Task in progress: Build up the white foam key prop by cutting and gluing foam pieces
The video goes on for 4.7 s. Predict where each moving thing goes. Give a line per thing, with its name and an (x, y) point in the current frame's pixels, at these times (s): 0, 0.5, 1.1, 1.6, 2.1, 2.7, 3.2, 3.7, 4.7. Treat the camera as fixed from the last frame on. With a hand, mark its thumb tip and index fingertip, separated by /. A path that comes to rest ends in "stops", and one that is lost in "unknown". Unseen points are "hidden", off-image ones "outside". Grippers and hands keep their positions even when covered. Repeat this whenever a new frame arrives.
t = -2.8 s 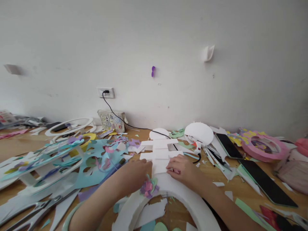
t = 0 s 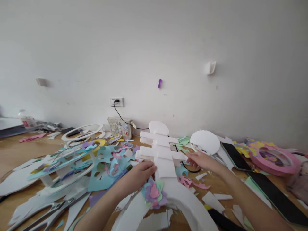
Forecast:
white foam key prop: (165, 167) (155, 159) (169, 144) (170, 148) (174, 153) (181, 164) (183, 168) (182, 166) (180, 163)
left hand: (159, 167)/(152, 177) (147, 159)/(139, 171) (154, 147)/(147, 161) (160, 164)/(157, 163) (162, 167)/(161, 171) (154, 184)/(151, 147) (152, 189)/(155, 150) unknown
right hand: (184, 151)/(187, 163) (168, 169)/(173, 182) (182, 162)/(178, 166) (185, 171)/(183, 177) (184, 172)/(191, 187) (211, 180)/(209, 163) (218, 180)/(217, 166) unknown

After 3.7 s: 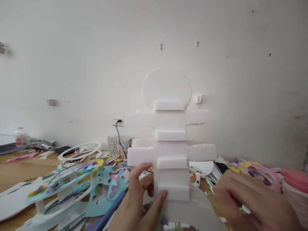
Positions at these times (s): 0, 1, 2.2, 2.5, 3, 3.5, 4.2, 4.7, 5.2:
white foam key prop: (178, 175) (177, 173) (170, 166) (175, 172) (176, 172) (175, 171) (173, 168) (169, 164) (172, 168)

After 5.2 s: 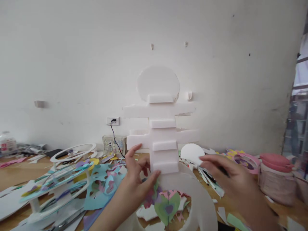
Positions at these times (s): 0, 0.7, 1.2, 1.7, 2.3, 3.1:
white foam key prop: (164, 155) (170, 161) (168, 158) (169, 153) stops
left hand: (154, 169)/(155, 164) (154, 182)/(162, 159) (153, 178)/(160, 152) (153, 176)/(161, 152) stops
right hand: (195, 164)/(192, 163) (186, 158)/(182, 158) (180, 150)/(178, 159) (174, 122)/(185, 136) (172, 123)/(184, 132) (163, 90)/(182, 75)

